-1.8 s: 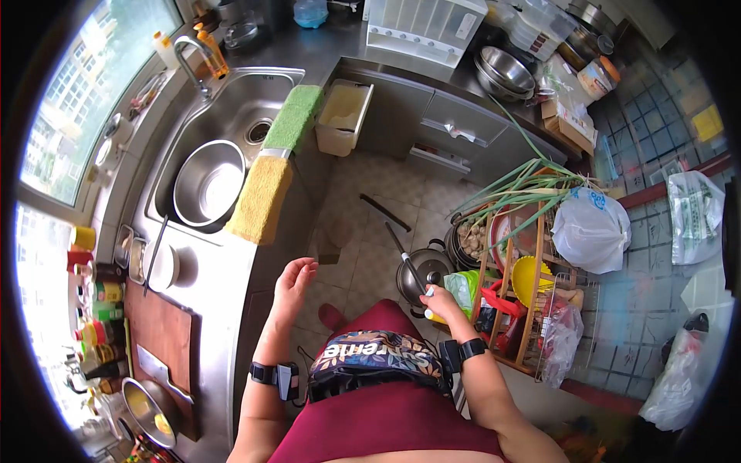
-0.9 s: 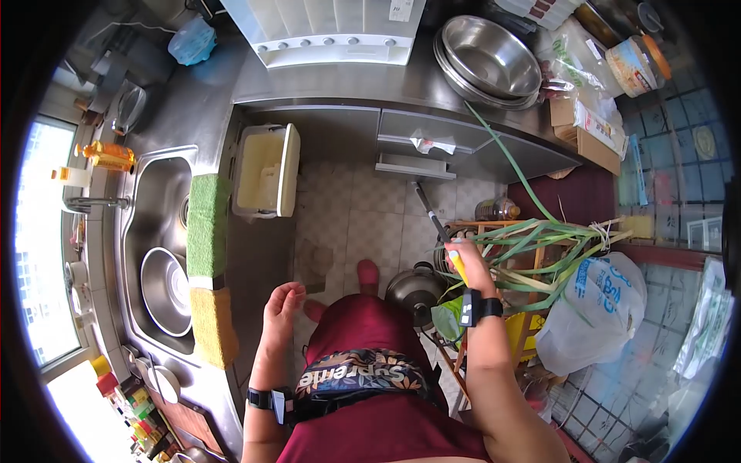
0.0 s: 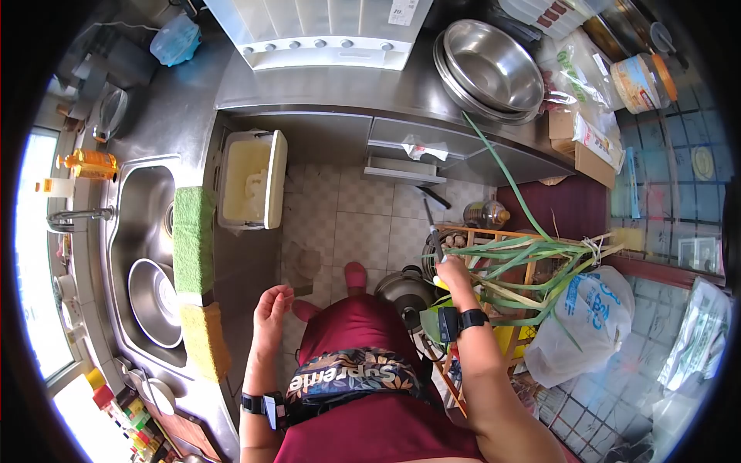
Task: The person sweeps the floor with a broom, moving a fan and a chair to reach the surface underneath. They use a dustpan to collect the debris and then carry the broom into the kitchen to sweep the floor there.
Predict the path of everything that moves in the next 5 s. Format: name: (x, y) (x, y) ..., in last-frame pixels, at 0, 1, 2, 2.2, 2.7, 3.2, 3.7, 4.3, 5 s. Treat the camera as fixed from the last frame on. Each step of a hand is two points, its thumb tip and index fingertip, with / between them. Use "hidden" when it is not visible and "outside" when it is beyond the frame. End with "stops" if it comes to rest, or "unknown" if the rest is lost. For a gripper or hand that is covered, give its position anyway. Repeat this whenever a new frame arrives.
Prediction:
broom with yellow grip: (433, 228) (385, 239) (332, 205) (348, 240) (332, 210) (341, 237) (316, 196) (372, 246) (365, 302)
left hand: (281, 295)/(286, 289) (309, 279)/(313, 273) (294, 290)/(298, 285) (289, 291)/(293, 286) (296, 292)/(300, 287) (291, 294)/(295, 289) (298, 296)/(303, 291) (297, 293)/(302, 288) (271, 335)/(277, 328)
right hand: (439, 263)/(445, 262) (412, 282)/(411, 279) (360, 236)/(362, 226) (385, 269)/(385, 259) (357, 239)/(360, 233) (376, 270)/(378, 258) (340, 233)/(340, 230) (410, 284)/(411, 273) (389, 344)/(392, 336)

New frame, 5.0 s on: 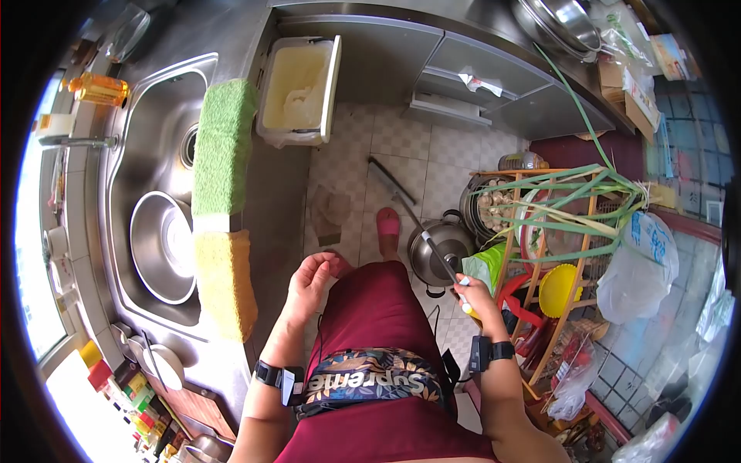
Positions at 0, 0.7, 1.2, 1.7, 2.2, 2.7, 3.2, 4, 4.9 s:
broom with yellow grip: (425, 235) (424, 260) (415, 262) (421, 290) (393, 262) (432, 272) (414, 277) (385, 233) (353, 278)
left hand: (327, 264)/(333, 256) (345, 317)/(349, 308) (340, 346)/(343, 336) (324, 369)/(325, 356) (320, 380)/(321, 367) (329, 375)/(331, 362) (329, 371)/(329, 357) (312, 374)/(314, 363) (295, 396)/(298, 388)
right hand: (454, 284)/(455, 276) (457, 300)/(456, 294) (441, 298)/(443, 289) (461, 317)/(464, 306) (426, 282)/(425, 273) (476, 283)/(474, 273) (459, 299)/(456, 291) (428, 259)/(426, 252) (383, 305)/(389, 297)

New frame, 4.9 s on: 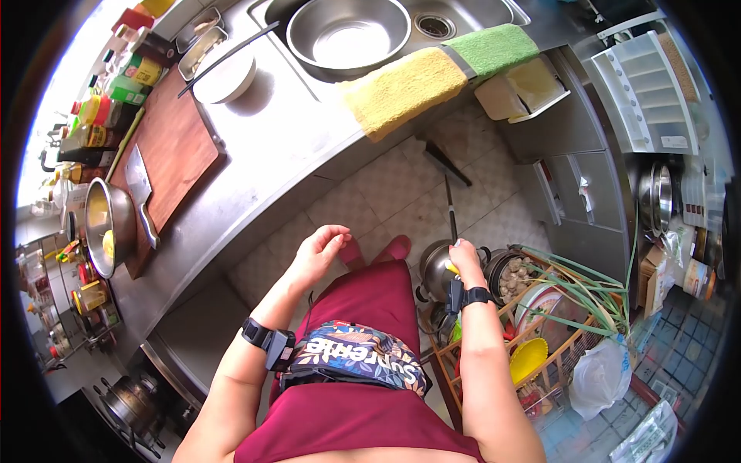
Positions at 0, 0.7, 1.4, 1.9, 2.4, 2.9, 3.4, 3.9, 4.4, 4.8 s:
broom with yellow grip: (450, 208) (453, 242) (414, 260) (372, 290) (364, 264) (296, 310) (329, 312) (348, 323) (309, 332) (280, 301)
left hand: (342, 237)/(349, 233) (335, 258)/(342, 252) (344, 308)/(348, 300) (308, 332)/(312, 323) (271, 351)/(275, 344) (253, 368)/(255, 360) (253, 363)/(256, 355) (266, 366)/(268, 359) (263, 377)/(265, 370) (231, 378)/(232, 372)
right hand: (452, 247)/(457, 247) (461, 286)/(464, 280) (445, 301)/(444, 291) (400, 325)/(404, 314) (390, 301)/(395, 290) (327, 337)/(330, 323) (366, 353)/(372, 336) (369, 353)/(376, 343) (347, 359)/(350, 345) (305, 322)/(310, 309)

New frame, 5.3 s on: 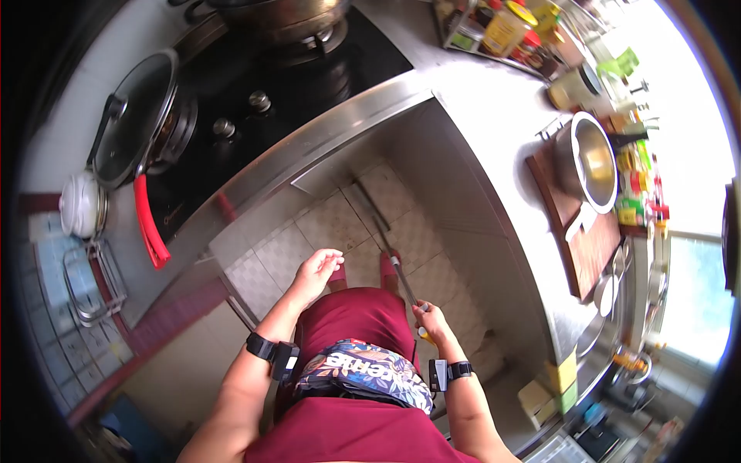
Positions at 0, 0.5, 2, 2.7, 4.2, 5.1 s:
broom with yellow grip: (394, 260) (383, 240) (333, 316) (317, 295) (244, 304) (250, 333)
left hand: (335, 260)/(340, 255) (342, 275)/(345, 271) (274, 377)/(275, 370) (266, 382)/(267, 375) (292, 409)/(290, 401) (314, 424)/(310, 418)
right hand: (414, 307)/(417, 304) (417, 270)/(418, 269) (364, 335)/(368, 328) (356, 309)/(364, 301) (270, 298)/(275, 291) (265, 322)/(269, 317)

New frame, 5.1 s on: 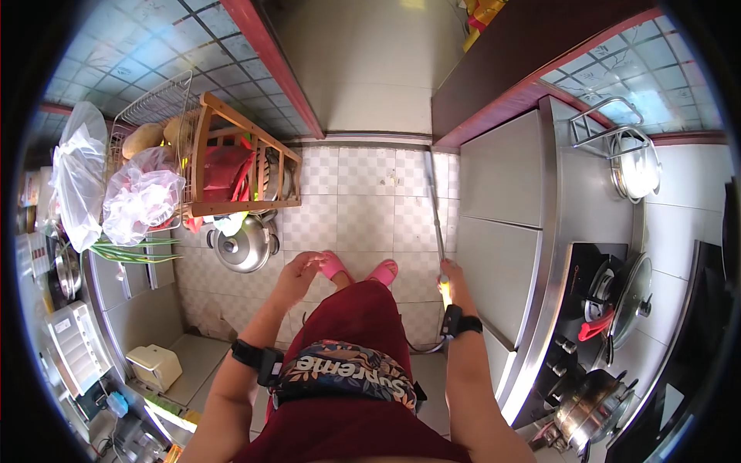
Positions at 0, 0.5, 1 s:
broom with yellow grip: (438, 222) (427, 270) (392, 231)
left hand: (317, 263)/(324, 257) (306, 259)/(312, 253) (300, 263)/(306, 254)
right hand: (442, 261)/(440, 263) (427, 287)/(426, 291) (413, 278)/(411, 294)

